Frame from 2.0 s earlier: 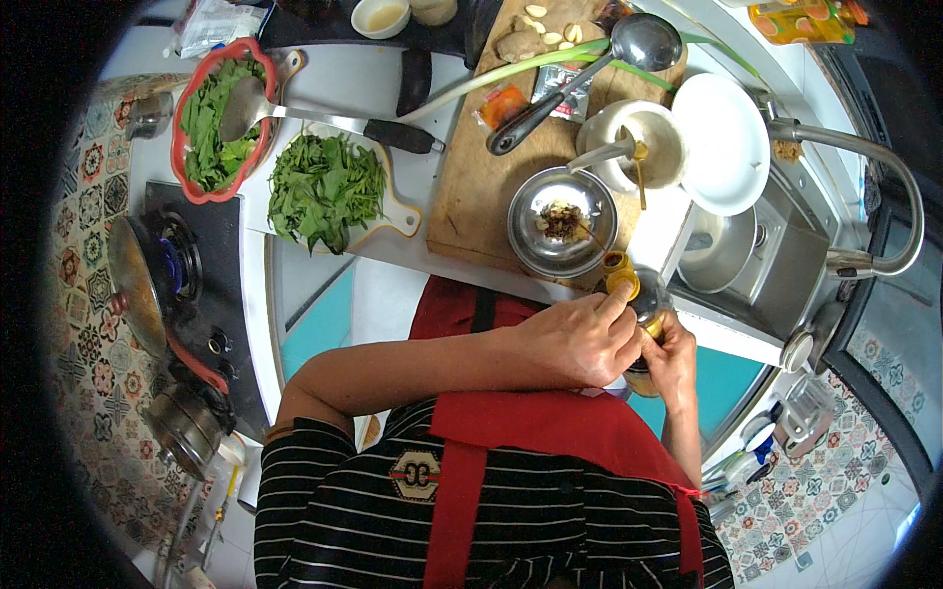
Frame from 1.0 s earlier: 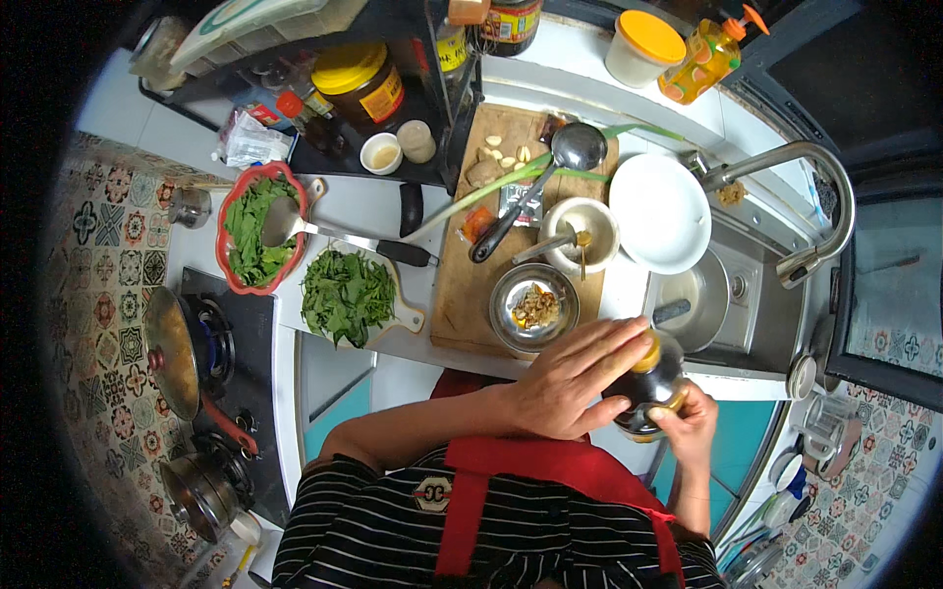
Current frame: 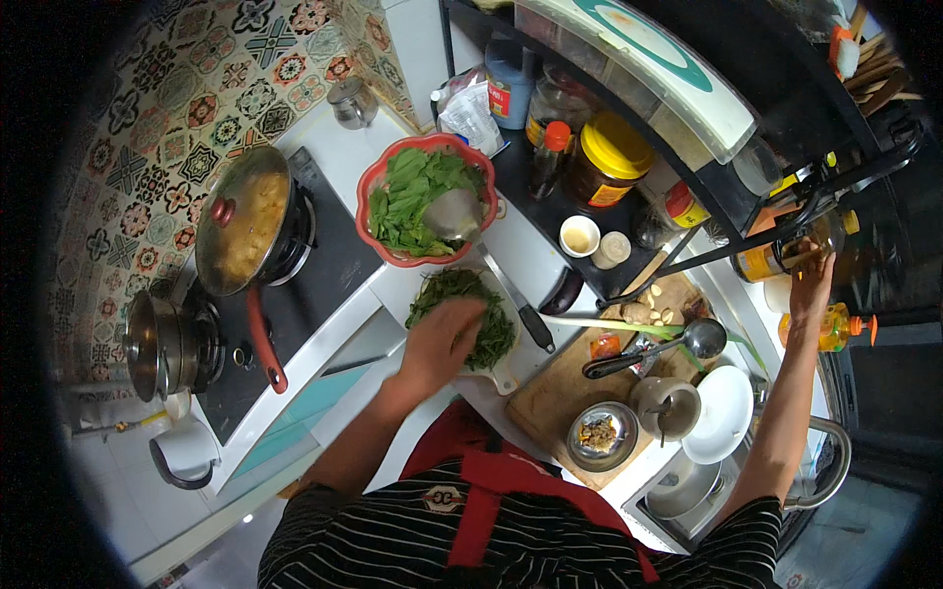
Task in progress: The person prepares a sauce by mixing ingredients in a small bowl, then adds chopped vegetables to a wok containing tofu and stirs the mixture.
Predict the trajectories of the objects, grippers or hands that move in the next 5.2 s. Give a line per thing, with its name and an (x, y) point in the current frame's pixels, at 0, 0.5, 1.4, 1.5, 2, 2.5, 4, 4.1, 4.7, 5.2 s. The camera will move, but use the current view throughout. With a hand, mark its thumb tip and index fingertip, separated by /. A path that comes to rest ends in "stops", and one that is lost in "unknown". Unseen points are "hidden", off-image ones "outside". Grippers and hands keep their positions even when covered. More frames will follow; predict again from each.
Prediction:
small glass bottle with red flip cap: (548, 161) (548, 166) (588, 350) (593, 381) (632, 482) (629, 504) (642, 498) stops
left hand: (473, 326)/(480, 307) (559, 143)/(566, 125) (596, 354)/(615, 319) (594, 395)/(626, 366) (639, 479)/(669, 467) (672, 474)/(669, 472) (660, 456)/(665, 456) stops
right hand: (833, 255)/(812, 241) (787, 399)/(778, 393) (559, 358)/(605, 314) (559, 397)/(615, 354) (611, 494)/(653, 476) (611, 510)/(646, 497) (638, 517)/(661, 492) stops

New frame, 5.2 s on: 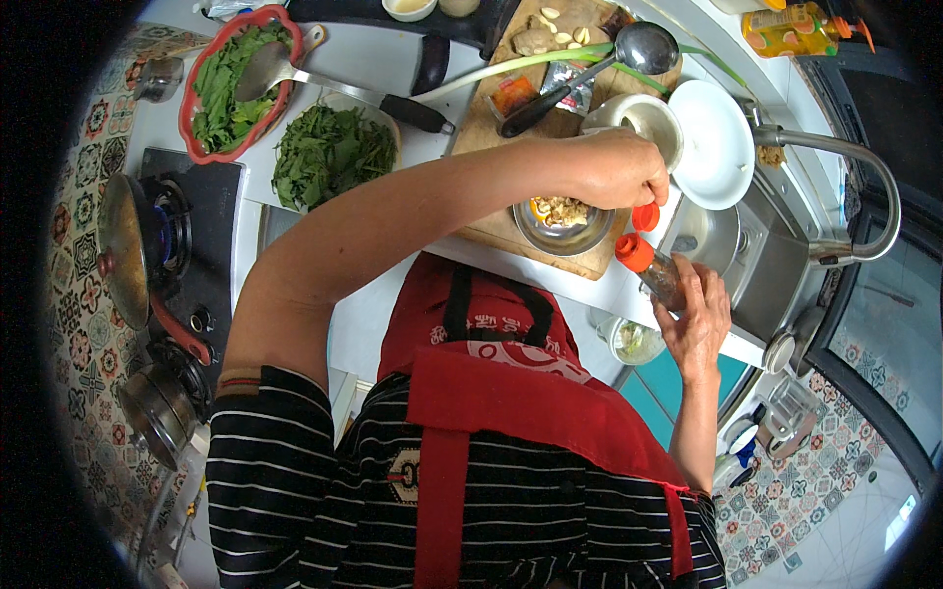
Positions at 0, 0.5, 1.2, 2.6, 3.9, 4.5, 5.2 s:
small glass bottle with red flip cap: (657, 272) (657, 272) (660, 254) outside outside stops
left hand: (649, 199)/(658, 199) (649, 197)/(656, 197) (630, 251)/(668, 210) (212, 43)/(199, 32) outside unknown
right hand: (664, 305)/(680, 257) (660, 307)/(678, 257) (622, 277)/(659, 230) outside unknown

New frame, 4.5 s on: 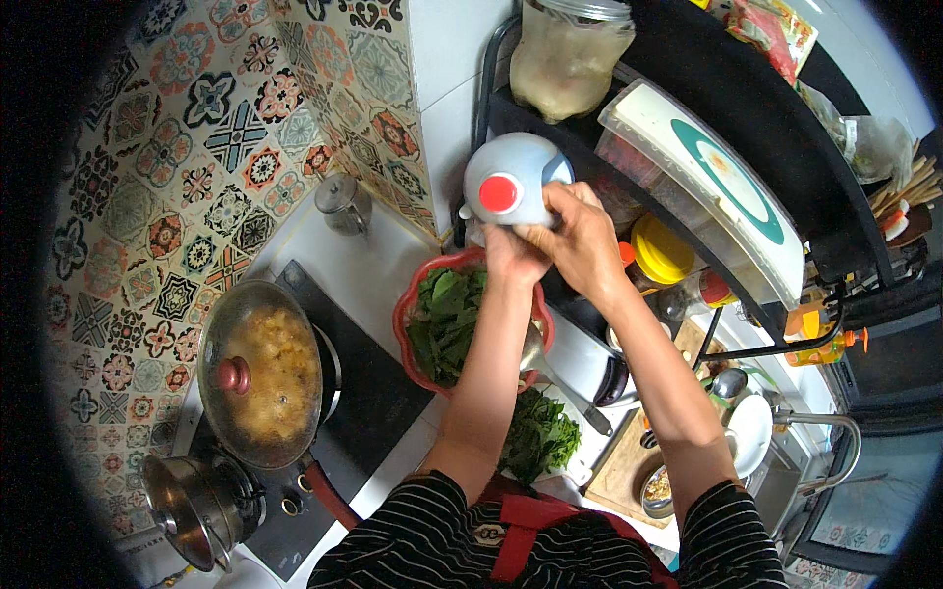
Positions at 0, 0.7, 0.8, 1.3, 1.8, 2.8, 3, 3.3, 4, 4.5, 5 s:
plastic jug of dark sauce with red label: (517, 183) (721, 475) (724, 522) (681, 576) (660, 565) (659, 552) (660, 551) (660, 552) (659, 555) (666, 558) (677, 574)
red jug cap: (498, 193) (644, 447) (660, 480) outside (685, 568) (588, 497) (585, 502) (588, 502) (591, 500) (684, 539) (698, 579)
left hand: (480, 192)/(527, 177) (593, 555)/(633, 543) outside outside/(716, 584) (680, 575)/(695, 560) (591, 504)/(588, 492) (587, 510)/(586, 497) (590, 509)/(590, 495) (593, 509)/(593, 494) (678, 548)/(687, 533) (690, 587)/(704, 579)
right hand: (527, 225)/(539, 204) (790, 541)/(811, 489) (770, 579)/(790, 541) outside/(692, 581) (655, 575)/(668, 564) (661, 543)/(672, 540) (664, 539)/(674, 537) (664, 537)/(674, 536) (664, 537)/(673, 536) (665, 562)/(681, 548) (677, 582)/(692, 562)

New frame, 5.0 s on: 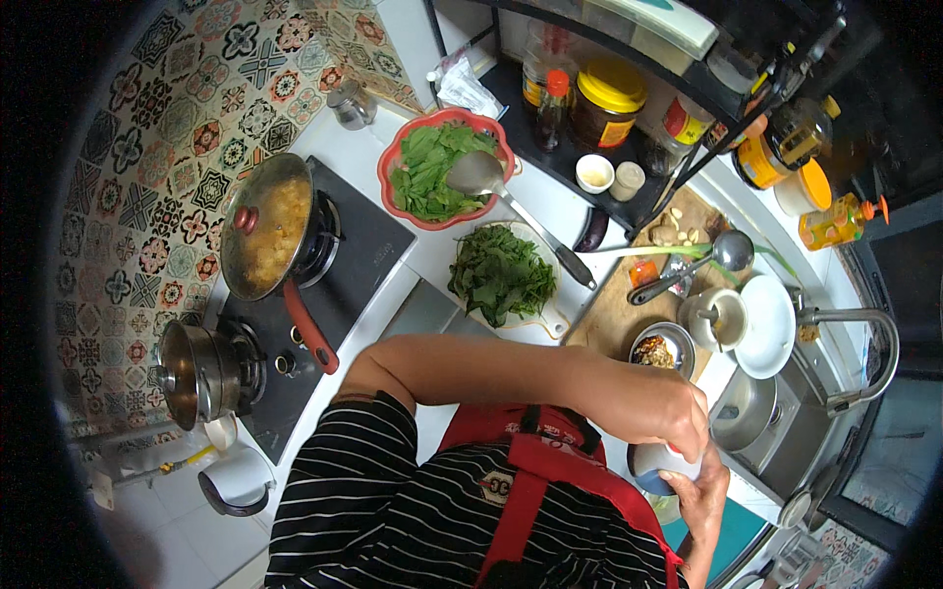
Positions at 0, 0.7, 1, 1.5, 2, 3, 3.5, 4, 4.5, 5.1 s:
plastic jug of dark sauce with red label: (663, 461) (572, 229) (447, 68) (474, 49) (505, 49) stops
red jug cap: (678, 448) (586, 193) (445, 58) (484, 54) hidden hidden hidden hidden hidden hidden
metal spatula with black handle: (523, 215) (523, 215) (523, 215) (523, 215) (523, 215) (523, 215) (554, 206) (577, 201) (561, 144) (395, 190)
glass wok lid with red knob: (267, 227) (267, 227) (267, 227) (267, 227) (267, 227) (267, 227) (267, 227) (276, 224) (197, 209) (175, 258)
left hand: (666, 460)/(687, 451) (504, 168)/(526, 133) (442, 128)/(480, 146) (454, 54)/(488, 51) (475, 43)/(497, 52) (432, 396)/(439, 384) (267, 334)/(271, 325) (272, 208)/(259, 199) (170, 202)/(179, 201) (159, 266)/(166, 268)
right hand: (660, 469)/(684, 446) (566, 256)/(586, 216) (450, 102)/(470, 71) (490, 63)/(490, 46) (518, 48)/(529, 44) (629, 292)/(620, 291) (587, 264)/(593, 246) (589, 248)/(594, 237) (573, 221)/(568, 224) (365, 250)/(368, 228)

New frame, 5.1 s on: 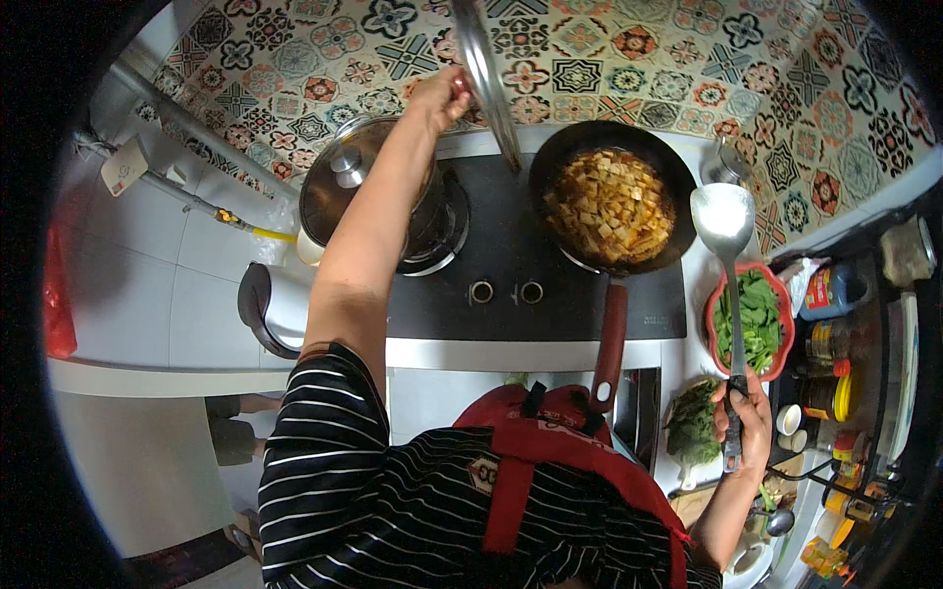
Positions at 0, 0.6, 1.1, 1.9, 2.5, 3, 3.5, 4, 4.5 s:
metal spatula with black handle: (734, 317) (695, 270) (686, 294) (622, 245) (685, 209) (683, 224) (703, 214) (684, 222) (660, 244)
glass wok lid with red knob: (485, 81) (488, 90) (441, 156) (409, 190) (390, 206) (338, 272) (289, 394) (212, 290) (283, 188)
left hand: (457, 63)/(462, 75) (484, 58)/(485, 77) (430, 125)/(441, 134) (393, 164)/(410, 150) (366, 182)/(385, 166) (314, 262)/(328, 240) (271, 385)/(279, 369) (204, 287)/(212, 283) (273, 183)/(276, 185)
right hand: (737, 390)/(735, 359) (719, 368)/(724, 334) (731, 374)/(728, 337) (643, 318)/(646, 281) (708, 243)/(702, 238) (714, 278)/(712, 256) (734, 279)/(734, 257) (716, 299)/(715, 278) (687, 346)/(698, 323)

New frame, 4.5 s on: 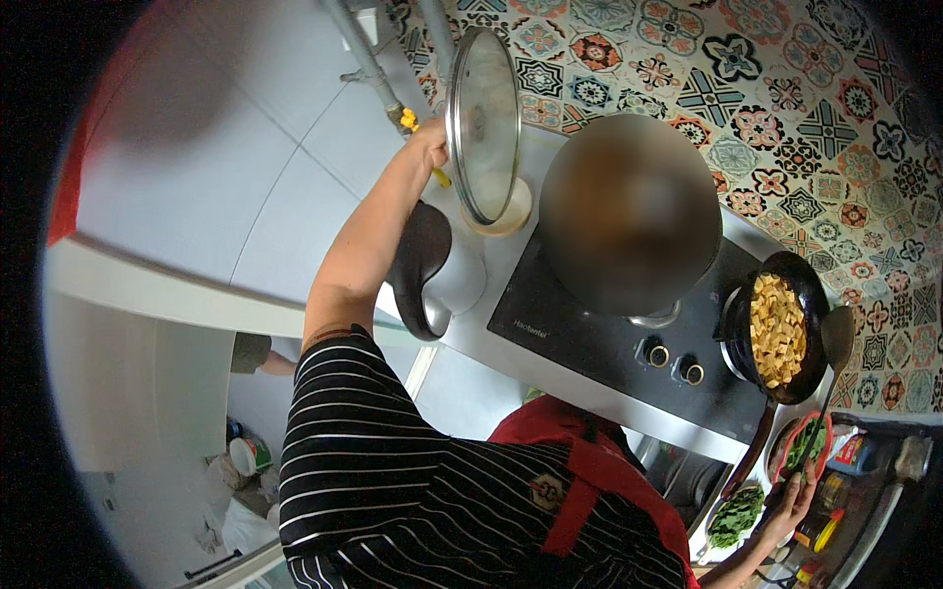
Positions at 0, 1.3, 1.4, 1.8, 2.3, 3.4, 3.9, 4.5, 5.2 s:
metal spatula with black handle: (822, 405) (801, 403) (801, 403) (790, 423) (808, 399) (813, 541) (801, 542) (799, 541) (793, 542)
glass wok lid with red knob: (483, 127) (506, 126) (511, 133) (480, 153) (486, 134) hidden hidden hidden hidden
bunch of chopped leafy greens with pale stems: (804, 446) (804, 446) (804, 446) (804, 446) (804, 446) (804, 446) (786, 451) stops
left hand: (466, 112)/(469, 117) (493, 121)/(494, 127) (501, 126)/(504, 132) (482, 138)/(487, 142) (419, 105)/(437, 119) (802, 458)/(833, 435) (778, 477)/(805, 444) (780, 462)/(802, 448) (777, 463)/(797, 450)
right hand: (799, 476)/(807, 461) (781, 468)/(791, 456) (779, 470)/(789, 458) (768, 480)/(779, 468) (772, 454)/(783, 445) (784, 577)/(791, 562) (770, 583)/(775, 570) (768, 579)/(771, 568) (765, 575)/(768, 564)

